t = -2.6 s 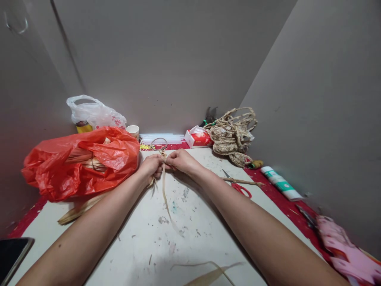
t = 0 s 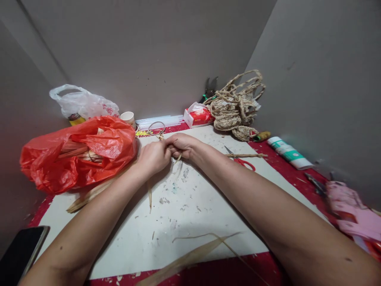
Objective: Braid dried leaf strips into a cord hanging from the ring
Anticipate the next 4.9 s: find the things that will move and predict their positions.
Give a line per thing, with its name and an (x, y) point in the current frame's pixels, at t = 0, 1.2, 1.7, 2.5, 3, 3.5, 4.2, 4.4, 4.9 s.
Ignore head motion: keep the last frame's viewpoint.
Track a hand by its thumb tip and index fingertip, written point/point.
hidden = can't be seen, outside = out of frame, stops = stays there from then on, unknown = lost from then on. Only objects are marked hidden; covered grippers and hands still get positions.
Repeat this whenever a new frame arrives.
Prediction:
left hand: (167, 150)/(166, 151) (165, 143)/(162, 148) (165, 146)/(163, 148) (163, 145)/(157, 147) (162, 145)/(161, 147) (164, 147)/(162, 150) (167, 154)/(170, 152) (160, 146)/(160, 147) (164, 146)/(163, 149)
right hand: (161, 145)/(169, 143) (169, 148)/(171, 150) (173, 146)/(173, 150) (162, 152)/(162, 153) (169, 131)/(173, 139) (161, 146)/(170, 149) (162, 150)/(168, 147) (161, 148)/(165, 147) (162, 149)/(165, 150)

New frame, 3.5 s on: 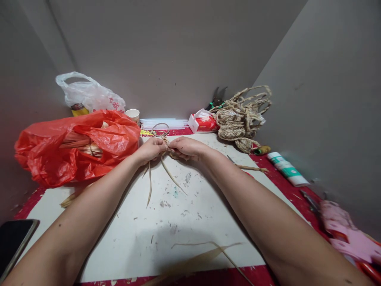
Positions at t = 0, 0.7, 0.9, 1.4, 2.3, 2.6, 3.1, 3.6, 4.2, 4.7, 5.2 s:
wide dried leaf strip: (192, 263) (192, 263) (192, 263) (192, 263) (192, 263) (198, 263) (211, 198) (190, 174) (190, 171) (164, 187) (164, 186)
left hand: (169, 148)/(167, 151) (172, 155)/(175, 154) (165, 146)/(165, 147) (169, 147)/(168, 150) unknown
right hand: (166, 147)/(175, 151) (166, 151)/(174, 149) (167, 149)/(171, 148) (167, 150)/(170, 151) (167, 224)/(165, 213) outside (183, 158)/(185, 156) (171, 143)/(178, 148) (174, 145)/(178, 145) (166, 153)/(170, 155) (166, 155)/(169, 156)

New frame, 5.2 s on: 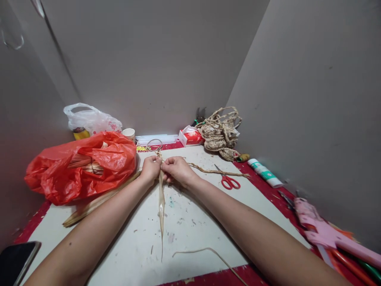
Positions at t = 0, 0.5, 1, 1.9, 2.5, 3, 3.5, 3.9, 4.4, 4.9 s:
wide dried leaf strip: (161, 199) (193, 160) (190, 163) (185, 168) (187, 182) (184, 181) (199, 170) (178, 168) (186, 176) (172, 169)
right hand: (162, 169)/(164, 170) (210, 128)/(218, 131) unknown

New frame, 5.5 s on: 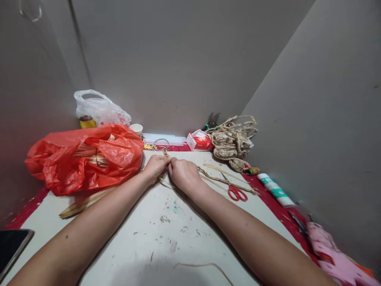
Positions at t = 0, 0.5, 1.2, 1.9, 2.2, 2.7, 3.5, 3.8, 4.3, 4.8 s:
braided leaf cord: (168, 160) (165, 161) (166, 161) (167, 164) (168, 163) (168, 165) (179, 166) (173, 168) stops
wide dried leaf strip: hidden hidden (182, 183) (197, 194) (194, 195) (190, 199) (197, 197) (200, 196) (205, 194) (206, 188)
right hand: (172, 163)/(173, 166) (173, 169)/(171, 168) (168, 156)/(169, 164) (165, 160)/(171, 165) (169, 162)/(173, 165) (169, 163)/(173, 167) unknown

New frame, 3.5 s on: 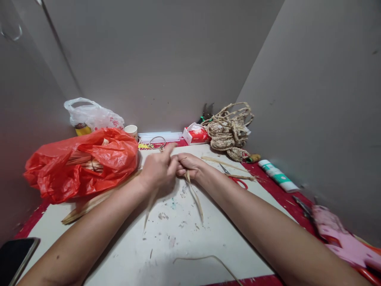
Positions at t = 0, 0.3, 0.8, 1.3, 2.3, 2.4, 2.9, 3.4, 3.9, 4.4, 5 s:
braided leaf cord: (173, 163) (169, 166) (170, 164) (169, 165) (165, 164) (166, 165) (168, 164) (164, 162) (163, 163) (168, 165) (168, 163)
wide dried leaf strip: (194, 192) (197, 191) (201, 188) (201, 182) hidden hidden hidden hidden hidden hidden hidden
narrow dried leaf strip: (224, 164) (224, 164) (224, 164) (224, 164) (224, 164) (224, 164) (224, 164) (224, 164) (224, 164) (213, 158) (196, 174)
left hand: (171, 159)/(173, 147) (164, 154)/(163, 158) (168, 162)/(168, 160) (164, 161)/(167, 164) (167, 163)/(164, 166) (166, 163)/(164, 167) (167, 163)/(166, 167) (167, 163)/(164, 167) (168, 161)/(168, 163) (170, 159)/(170, 164) (169, 161)/(166, 163)

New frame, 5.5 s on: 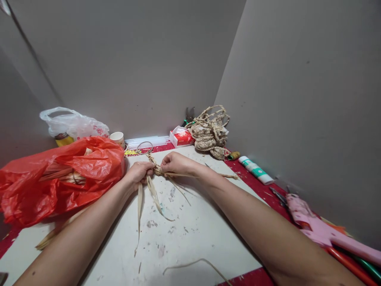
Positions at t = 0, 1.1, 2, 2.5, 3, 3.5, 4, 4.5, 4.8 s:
narrow dried leaf strip: (182, 176) (184, 174) (186, 187) (186, 193) (175, 198) (176, 201) (179, 194) (183, 199) (187, 199)
left hand: (157, 165)/(151, 169) (158, 165)/(154, 167) (157, 165)/(151, 169) (156, 165)/(154, 167) (157, 171)/(159, 175) (160, 177)/(159, 178) (167, 175)/(163, 182) (157, 168)/(154, 173) (157, 167)/(156, 173)
right hand: (159, 172)/(163, 173) (161, 153)/(164, 160) (160, 171)/(159, 173) (156, 166)/(159, 172) (154, 168)/(157, 176) (154, 168)/(161, 169) (157, 170)/(162, 169) (156, 172)/(160, 174) (159, 172)/(161, 177)

